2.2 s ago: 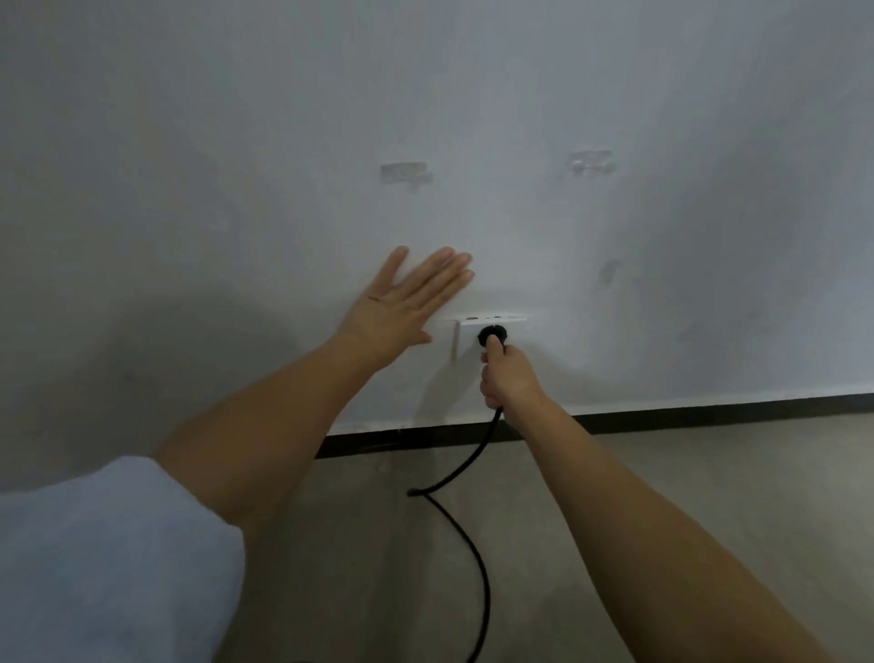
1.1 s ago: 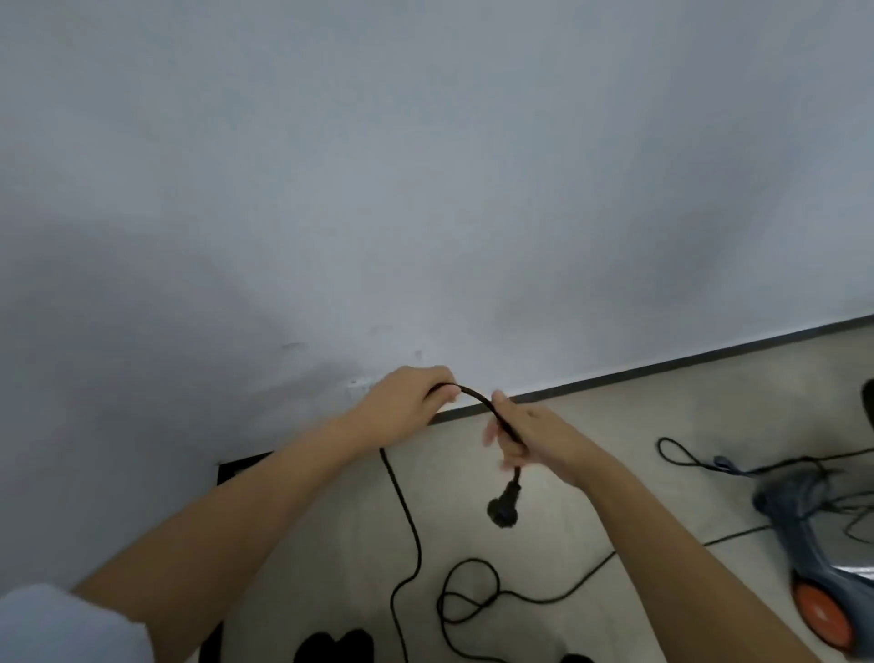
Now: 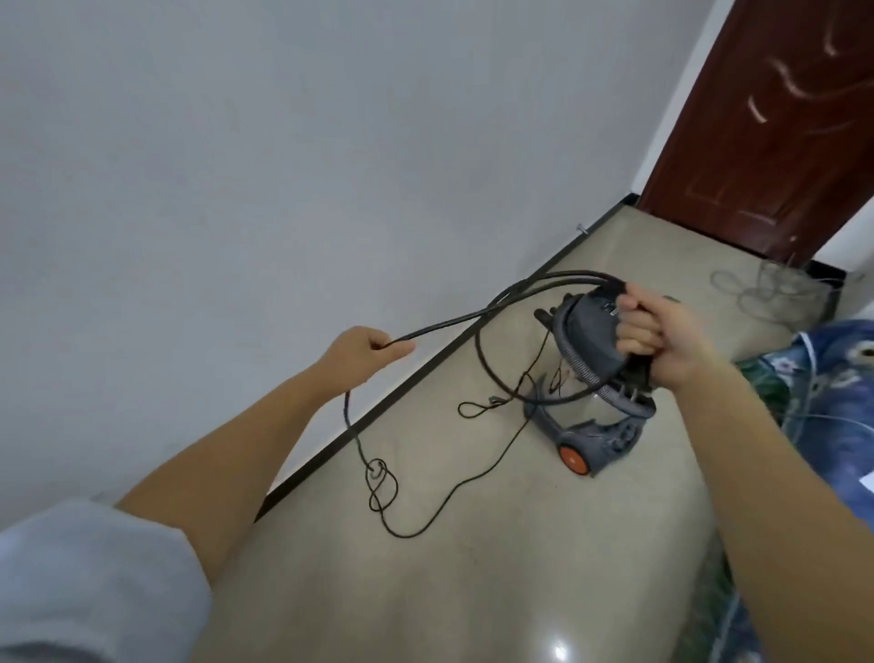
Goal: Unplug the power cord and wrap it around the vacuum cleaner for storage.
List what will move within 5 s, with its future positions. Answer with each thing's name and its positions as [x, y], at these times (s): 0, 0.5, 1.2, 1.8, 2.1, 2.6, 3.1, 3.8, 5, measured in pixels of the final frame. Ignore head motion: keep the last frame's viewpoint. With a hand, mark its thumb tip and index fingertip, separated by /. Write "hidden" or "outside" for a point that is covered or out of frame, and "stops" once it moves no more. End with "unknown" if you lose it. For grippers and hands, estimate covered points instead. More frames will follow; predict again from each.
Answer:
black power cord with plug: [512, 301] [528, 376] [637, 315] [605, 258] [670, 332] [520, 398] [618, 258] [584, 408] [630, 324]
left hand: [416, 343]/[374, 356] [519, 372]/[502, 379] [427, 334]/[393, 342] [481, 257]/[450, 292] [447, 309]/[417, 317] [564, 350]/[532, 351] [535, 295]/[565, 335] [590, 385]/[573, 391] [586, 348]/[575, 348]
right hand: [616, 285]/[635, 308] [522, 302]/[513, 321] [782, 297]/[765, 309] [700, 257]/[716, 295] [798, 344]/[811, 354] [537, 313]/[530, 349] [683, 157]/[664, 182] [586, 359]/[583, 388] [600, 288]/[588, 323]

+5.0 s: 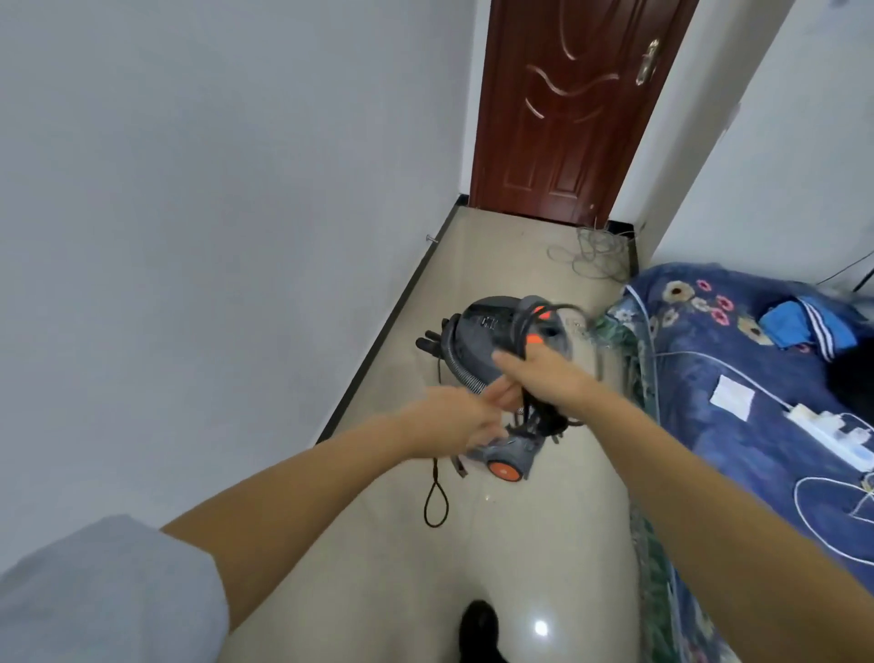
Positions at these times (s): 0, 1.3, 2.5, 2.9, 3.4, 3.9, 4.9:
black power cord with plug: [535, 383] [461, 267] [495, 246] [484, 287] [497, 315] [495, 323] [519, 278]
gray and orange vacuum cleaner: [503, 376] [503, 376] [503, 376] [503, 376] [503, 376] [503, 376] [524, 311]
left hand: [503, 427]/[489, 423] [451, 252]/[446, 258] [507, 250]/[530, 245] [493, 285]/[499, 287] [489, 317]/[517, 300] [497, 327]/[508, 309] [516, 276]/[522, 269]
right hand: [493, 352]/[493, 391] [454, 241]/[461, 254] [495, 234]/[510, 236] [494, 278]/[496, 282] [521, 317]/[526, 321] [534, 321]/[550, 333] [535, 287]/[569, 298]

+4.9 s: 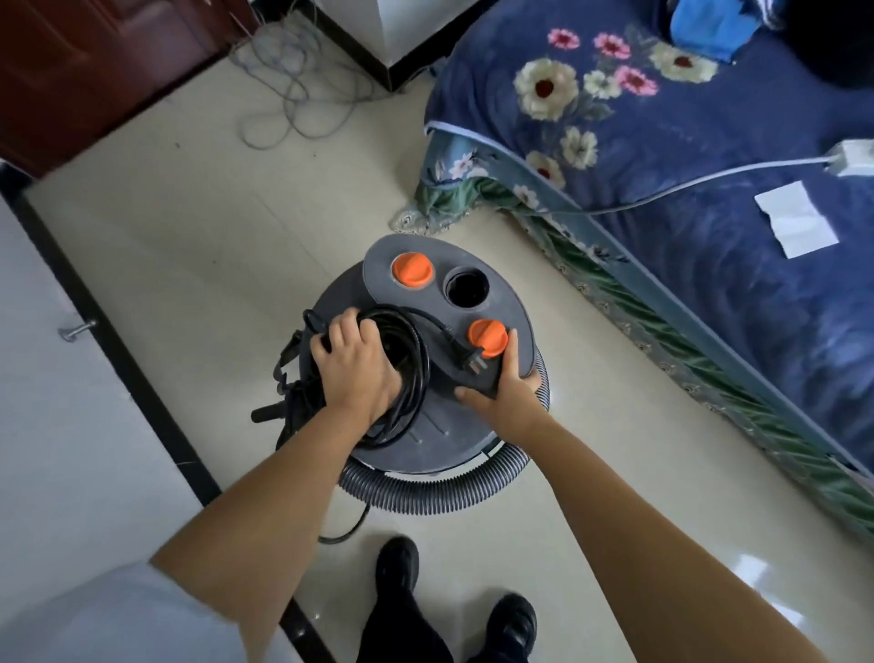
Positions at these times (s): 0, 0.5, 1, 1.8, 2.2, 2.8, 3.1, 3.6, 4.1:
black power cord with plug: [382, 376] [308, 248] [273, 151] outside outside outside outside outside outside
gray and orange vacuum cleaner: [421, 372] [348, 262] [309, 167] outside outside outside stops
left hand: [370, 379]/[363, 351] [303, 258]/[295, 223] [272, 161]/[264, 128] outside outside outside outside outside outside
right hand: [451, 388]/[515, 328] [362, 253]/[427, 214] [320, 144]/[379, 113] outside outside outside outside outside outside

